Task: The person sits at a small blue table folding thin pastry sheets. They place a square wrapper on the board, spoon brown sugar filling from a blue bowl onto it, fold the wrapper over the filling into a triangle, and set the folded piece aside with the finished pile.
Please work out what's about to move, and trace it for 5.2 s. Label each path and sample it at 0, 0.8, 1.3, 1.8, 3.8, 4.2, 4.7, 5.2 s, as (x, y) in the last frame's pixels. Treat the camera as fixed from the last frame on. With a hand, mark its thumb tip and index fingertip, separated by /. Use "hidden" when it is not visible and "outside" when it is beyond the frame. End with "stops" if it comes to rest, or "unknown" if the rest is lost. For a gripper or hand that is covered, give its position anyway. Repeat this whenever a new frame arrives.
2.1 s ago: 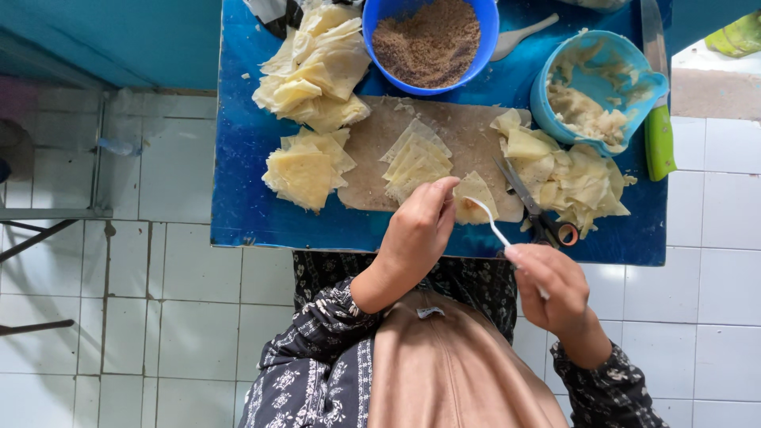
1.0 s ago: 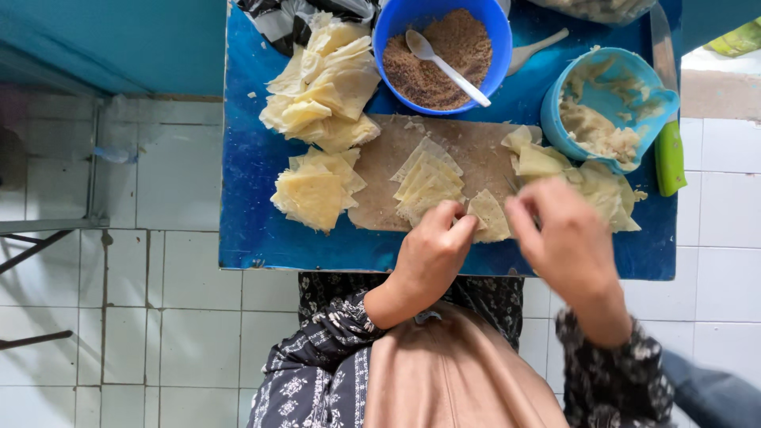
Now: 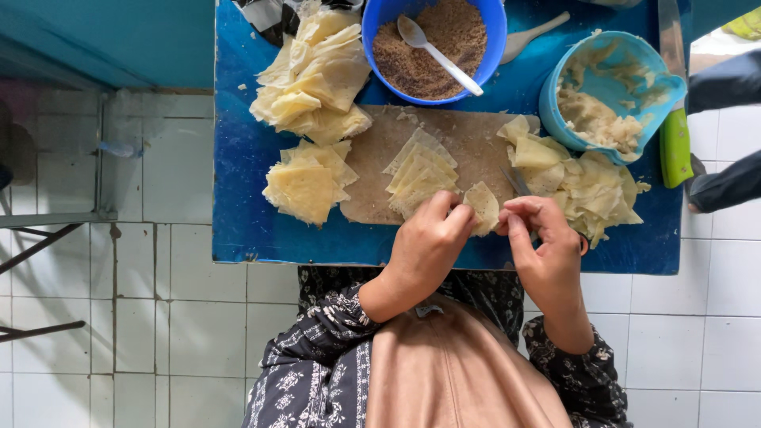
small white plastic spoon: (438, 55) (438, 55) (438, 55) (438, 55) (438, 55) (438, 55) (438, 55) (453, 46)
thin pastry wrapper: hidden hidden hidden hidden (428, 190) (429, 189) (476, 209) (482, 210)
left hand: (474, 222)/(465, 216) (465, 236)/(467, 220) (461, 223)/(457, 216) (464, 199)/(458, 197) (402, 186)/(399, 179) (407, 179)/(401, 178) (450, 219)/(437, 207) (461, 221)/(454, 214)
right hand: (503, 218)/(508, 205) (486, 219)/(493, 217) (485, 220)/(492, 213) (484, 209)/(490, 202) outside (467, 232)/(452, 213) (514, 215)/(507, 193) (485, 57)/(493, 49)

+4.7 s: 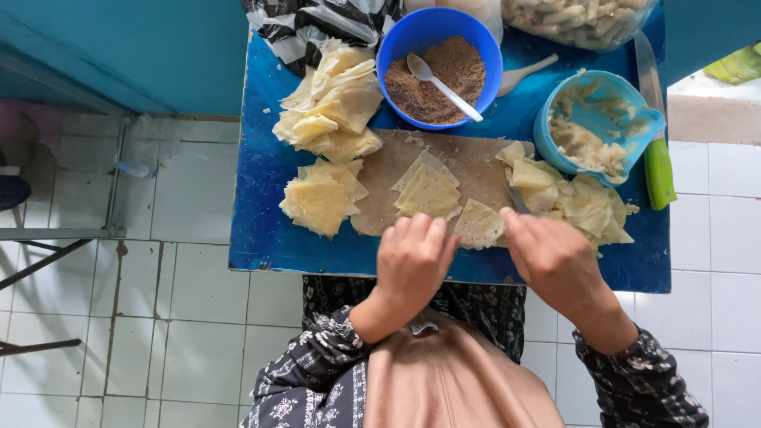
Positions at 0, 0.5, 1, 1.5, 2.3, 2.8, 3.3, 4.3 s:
small white plastic spoon: (442, 87) (456, 81) (460, 68) (499, 78) (513, 252) (539, 154) (455, 72) (450, 79)
left hand: (453, 236)/(441, 224) (464, 239)/(457, 231) (459, 230)/(461, 215) (455, 233)/(458, 211) (452, 234)/(452, 209) (460, 234)/(462, 215) (466, 238)/(460, 234) (463, 240)/(463, 218)
right hand: (513, 232)/(506, 211) (484, 91)/(491, 85) (473, 48)/(466, 57) (545, 51)/(529, 63) (544, 272)/(538, 267) (561, 171)/(562, 166) (484, 67)/(519, 45) (478, 239)/(481, 227)

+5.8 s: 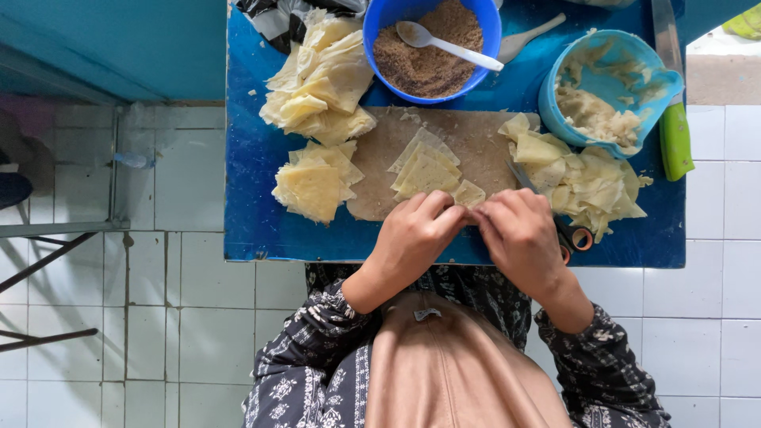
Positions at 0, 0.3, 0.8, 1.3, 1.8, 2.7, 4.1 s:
thin pastry wrapper: (468, 197) (467, 193) (467, 194) (470, 195) (474, 200) (473, 213) hidden
left hand: (461, 223)/(458, 215) (466, 211)/(457, 208) (457, 216)/(460, 205) (464, 210)/(456, 204) (464, 213)/(472, 191) (465, 225)/(468, 203) (396, 179)/(403, 154)
right hand: (478, 217)/(480, 209) (477, 207)/(484, 202) (476, 212)/(474, 203) (479, 215)/(479, 200) (477, 211)/(480, 203) (476, 224)/(478, 217) (584, 18)/(578, 1)

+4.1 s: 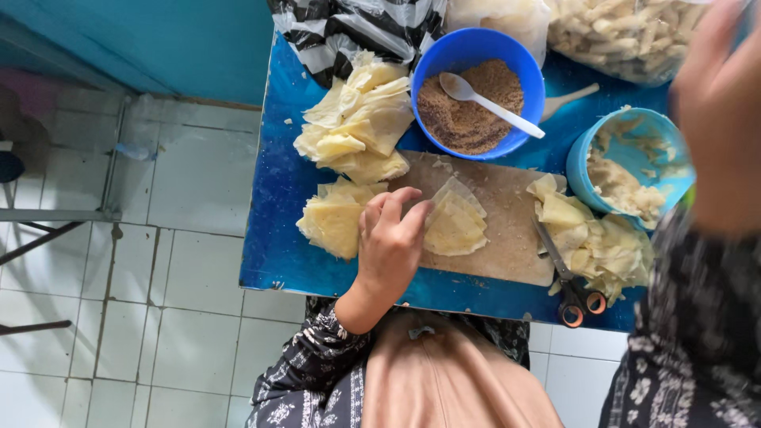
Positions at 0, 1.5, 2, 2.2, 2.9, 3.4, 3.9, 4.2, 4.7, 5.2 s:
small white plastic spoon: (490, 106) (489, 87) (504, 77) (528, 96) (552, 116) (556, 233) (529, 273) (554, 246) (513, 89) (499, 92)
thin pastry wrapper: (454, 227) (496, 246) (495, 245) (494, 246) (492, 245) (492, 247) (492, 250) (496, 250) (494, 246) (491, 245)
left hand: (419, 223)/(429, 201) (478, 255)/(477, 243) (473, 252)/(475, 235) (473, 255)/(474, 238) (469, 254)/(469, 238) (465, 256)/(467, 241) (472, 257)/(473, 236) (474, 253)/(477, 233) (479, 256)/(476, 244) (479, 258)/(475, 251)
right hand: (628, 109)/(626, 95) (493, 86)/(496, 79) (544, 61)/(528, 66) (579, 81)/(560, 84) (600, 109)/(580, 110) (614, 241)/(597, 235) (565, 306)/(557, 293) (609, 259)/(590, 251) (560, 110)/(587, 81) (508, 255)/(514, 249)

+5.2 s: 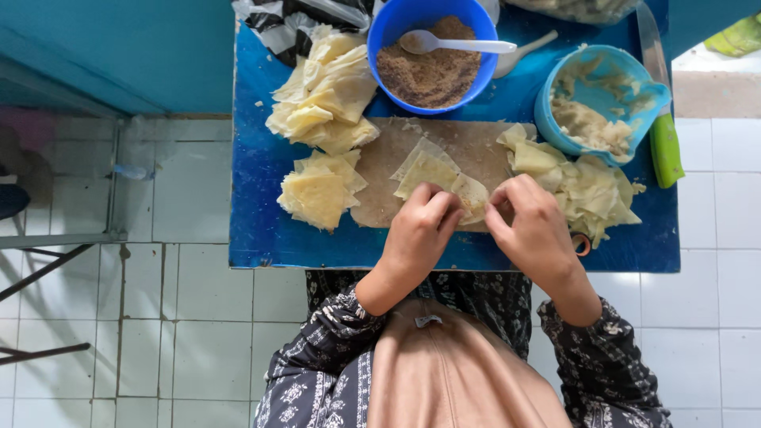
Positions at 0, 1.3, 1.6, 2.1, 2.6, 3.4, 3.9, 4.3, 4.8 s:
thin pastry wrapper: (472, 201) (465, 193) (467, 193) (466, 190) (472, 189) (464, 197) (491, 155) hidden hidden
left hand: (461, 213)/(455, 206) (463, 210)/(457, 205) (462, 207)/(452, 206) (458, 198)/(451, 190) (465, 198)/(472, 175) (443, 218)/(456, 188) (424, 198)/(416, 164) (415, 198)/(410, 166) (397, 199)/(401, 166)
right hand: (489, 208)/(495, 201) (475, 206)/(483, 201) (473, 205)/(480, 198) (472, 201)/(478, 197) (481, 203)/(480, 187) (471, 208)/(469, 192) (502, 163)/(504, 153) unknown

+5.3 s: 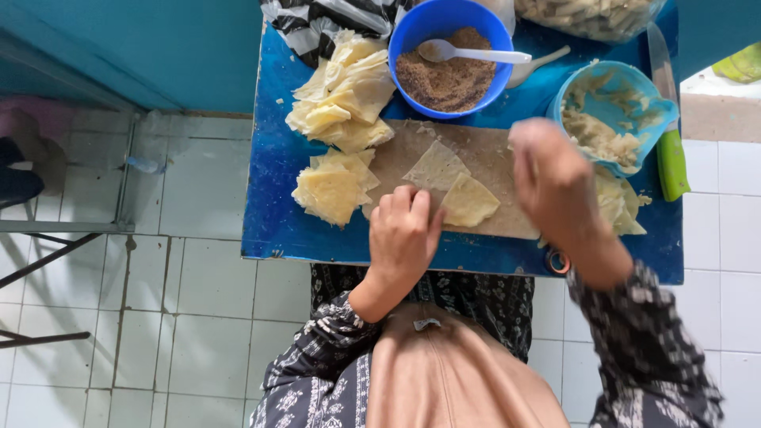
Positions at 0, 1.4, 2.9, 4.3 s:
small white plastic spoon: (472, 53) (508, 70) (463, 77) (463, 77)
thin pastry wrapper: (468, 202) (453, 201) (455, 201) (456, 195)
left hand: (438, 209)/(427, 198) (432, 217)/(430, 180) (442, 210)/(438, 206) (446, 210)/(442, 198)
right hand: (514, 149)/(516, 135) (552, 53)/(535, 61) (490, 166)/(501, 159) (463, 213)/(463, 205)

